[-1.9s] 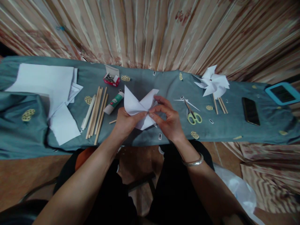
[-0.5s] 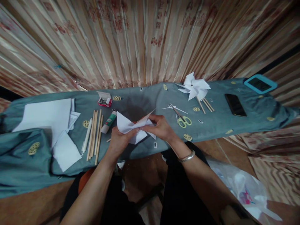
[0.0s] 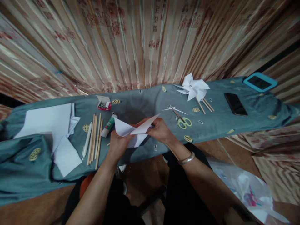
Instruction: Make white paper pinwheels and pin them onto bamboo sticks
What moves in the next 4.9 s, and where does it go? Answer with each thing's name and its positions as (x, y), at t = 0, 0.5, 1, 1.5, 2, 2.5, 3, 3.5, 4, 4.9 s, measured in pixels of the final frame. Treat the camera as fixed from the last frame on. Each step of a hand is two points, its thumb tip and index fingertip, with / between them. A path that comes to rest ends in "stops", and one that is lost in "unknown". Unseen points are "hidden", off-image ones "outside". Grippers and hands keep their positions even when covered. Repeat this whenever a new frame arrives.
white paper pinwheel: (134, 130) (133, 130) (134, 130) (134, 130) (134, 132) (134, 134) (144, 122) (146, 145) (159, 138) (158, 135)
bamboo stick: (109, 144) (109, 144) (109, 144) (109, 144) (109, 144) (109, 144) (109, 144) (134, 127) (148, 126) (154, 123)
left hand: (138, 132)/(135, 127) (137, 131)/(135, 126) (138, 131)/(135, 127) (138, 132)/(134, 127) (137, 134)/(135, 129) (137, 136)/(134, 131) (115, 132)/(117, 129) (134, 128)/(136, 127) (142, 136)/(144, 136) (146, 139)/(145, 140)
right hand: (138, 131)/(137, 127) (138, 131)/(138, 129) (139, 131)/(138, 129) (138, 132)/(137, 129) (139, 134)/(137, 131) (138, 136)/(136, 132) (149, 124)/(149, 121) (150, 143)/(148, 144) (158, 135)/(156, 132) (160, 131)/(158, 128)

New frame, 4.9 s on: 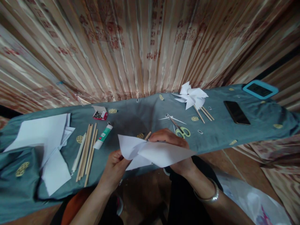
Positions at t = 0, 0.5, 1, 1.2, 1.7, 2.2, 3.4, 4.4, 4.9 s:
white paper pinwheel: (150, 152) (151, 151) (151, 151) (151, 151) (145, 136) (139, 138) (136, 135) (134, 153) (134, 154)
bamboo stick: (148, 136) (149, 137) (149, 137) (149, 137) (122, 182) (117, 188) (121, 183) (136, 211) (136, 205)
left hand: (139, 154)/(138, 154) (138, 155)/(138, 158) (138, 157)/(138, 155) (137, 156)/(137, 155) (135, 152)/(135, 162) (127, 155)/(125, 168) (133, 158)/(135, 158) (138, 184)/(141, 178) (137, 180)/(142, 177)
right hand: (152, 147)/(150, 144) (151, 147)/(150, 143) (150, 148)/(151, 143) (151, 148)/(151, 144) (148, 137)/(149, 134) (139, 138)/(140, 136) (136, 136)/(138, 134) (135, 155)/(136, 149) (135, 155)/(137, 147)

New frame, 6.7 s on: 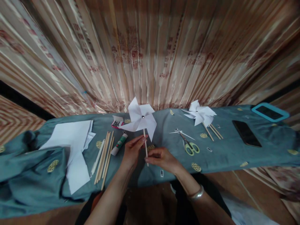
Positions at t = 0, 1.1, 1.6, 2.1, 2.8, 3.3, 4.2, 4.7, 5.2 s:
white paper pinwheel: (142, 117) (154, 115) (157, 115) (158, 118) (155, 115) (156, 116) (156, 117) (153, 115) (153, 115)
bamboo stick: (146, 146) (150, 140) (151, 144) (152, 145) (150, 140) (150, 146) (150, 142) (149, 140) (149, 144)
left hand: (147, 138)/(146, 136) (152, 145)/(151, 142) (153, 144)/(152, 140) (153, 146)/(153, 142) (151, 144)/(150, 141) stops
right hand: (144, 161)/(146, 163) (168, 128)/(165, 129) (157, 137)/(155, 137) (184, 121)/(182, 117) (166, 132)/(166, 132) (157, 138)/(155, 138) (173, 128)/(172, 128) (163, 134)/(162, 136) (161, 136)/(161, 142)

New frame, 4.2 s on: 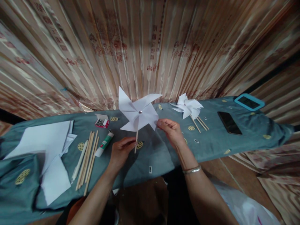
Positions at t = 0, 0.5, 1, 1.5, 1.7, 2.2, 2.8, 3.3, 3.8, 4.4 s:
bamboo stick: (136, 139) (135, 137) (135, 142) (137, 144) (136, 142) (135, 137) (136, 147) (136, 147) (136, 144) (134, 139)
right hand: (157, 123)/(158, 123) (147, 130)/(148, 132) (144, 133)/(146, 139) (159, 120)/(160, 119) (158, 122)/(159, 122) (147, 131)/(148, 134) (137, 140)/(138, 139) (167, 117)/(168, 118) (158, 124)/(159, 124) (144, 133)/(147, 137)

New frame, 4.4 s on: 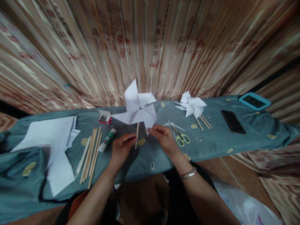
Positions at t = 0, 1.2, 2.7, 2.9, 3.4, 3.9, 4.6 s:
white paper pinwheel: (141, 108) (148, 113) (143, 109) (142, 109) (147, 113) (142, 109) (145, 110)
bamboo stick: (137, 135) (139, 144) (137, 137) (136, 142) (139, 143) (137, 138) (138, 141)
right hand: (148, 129)/(151, 133) (164, 116)/(163, 114) (140, 135)/(141, 139) (147, 129)/(148, 137) (165, 116)/(164, 115) (155, 124)/(156, 125) (142, 132)/(144, 137)

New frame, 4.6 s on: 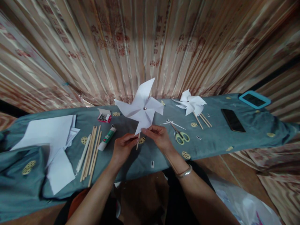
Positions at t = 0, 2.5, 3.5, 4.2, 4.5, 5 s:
white paper pinwheel: (144, 108) (192, 103) stops
bamboo stick: (138, 140) (200, 122) stops
square sheet of white paper: hidden hidden (58, 146) (117, 104) (132, 128) (148, 145)

